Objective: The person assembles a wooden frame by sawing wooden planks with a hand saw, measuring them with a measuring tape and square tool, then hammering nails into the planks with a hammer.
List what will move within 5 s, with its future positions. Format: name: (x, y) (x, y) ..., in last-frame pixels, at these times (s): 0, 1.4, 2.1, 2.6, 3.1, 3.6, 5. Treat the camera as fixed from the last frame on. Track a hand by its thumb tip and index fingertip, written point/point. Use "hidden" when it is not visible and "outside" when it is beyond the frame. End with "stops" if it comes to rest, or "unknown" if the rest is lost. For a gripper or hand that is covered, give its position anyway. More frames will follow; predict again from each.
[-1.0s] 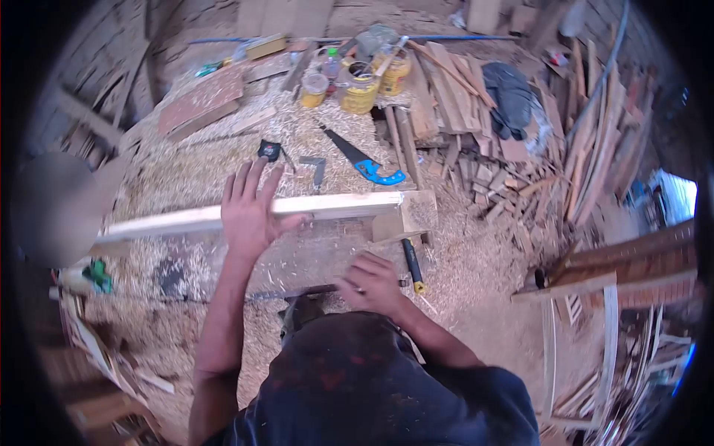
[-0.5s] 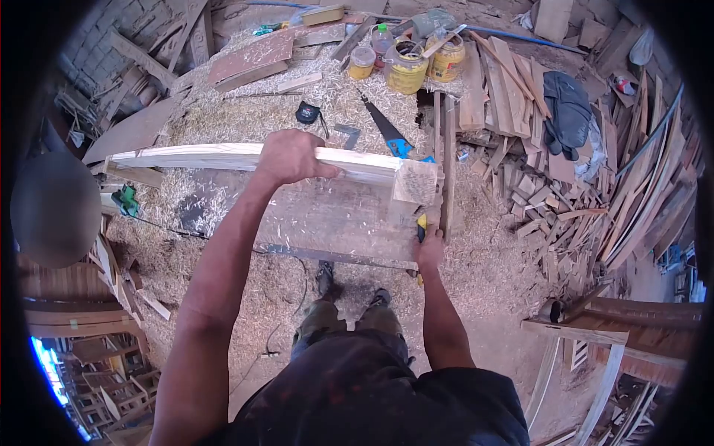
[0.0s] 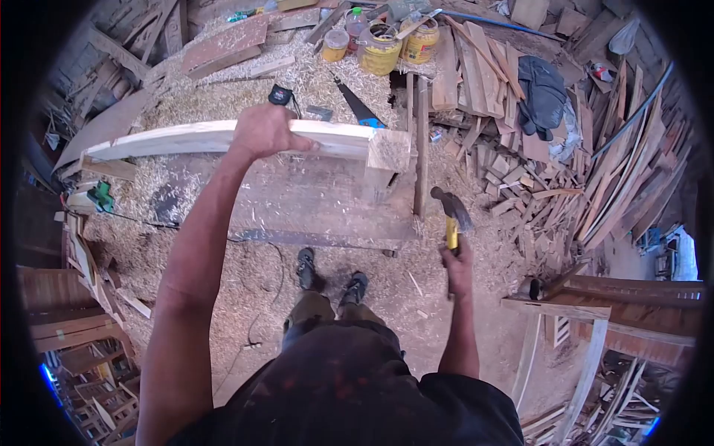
pale wooden plank frame with end posts: (236, 137) (161, 164) (167, 223) (224, 210) (246, 211) (253, 213) (279, 214)
claw hammer with yellow and black handle: (452, 232) (440, 205) (409, 283) (414, 277) (400, 263) (426, 268) (490, 281)
left hand: (315, 151)/(285, 134) (128, 150)/(114, 163) (109, 212)/(114, 203) (145, 204)/(154, 193) (168, 199)/(179, 197) (313, 216)/(304, 191) (361, 221)/(339, 212)
right hand: (442, 244)/(444, 244) (427, 199)/(426, 201) (403, 279)/(405, 276) (411, 273)/(410, 268) (399, 252)/(400, 256) (422, 266)/(421, 272) (483, 267)/(480, 272)

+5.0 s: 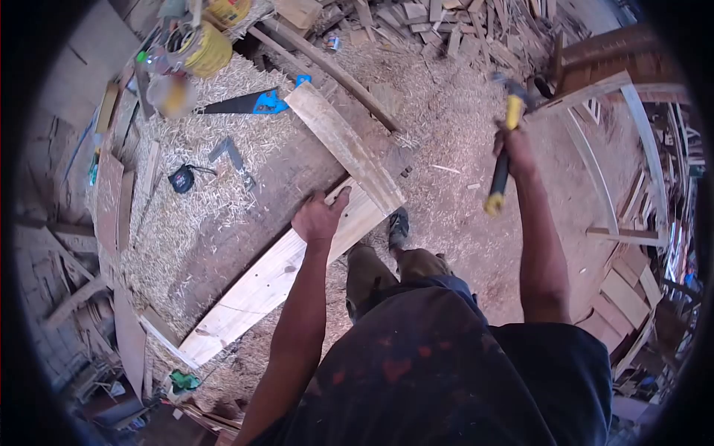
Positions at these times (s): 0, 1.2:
pale wooden plank frame with end posts: (284, 265) (255, 289)
claw hammer with yellow and black handle: (509, 134) (439, 215)
right hand: (490, 124)/(491, 129) (426, 225)/(433, 221)

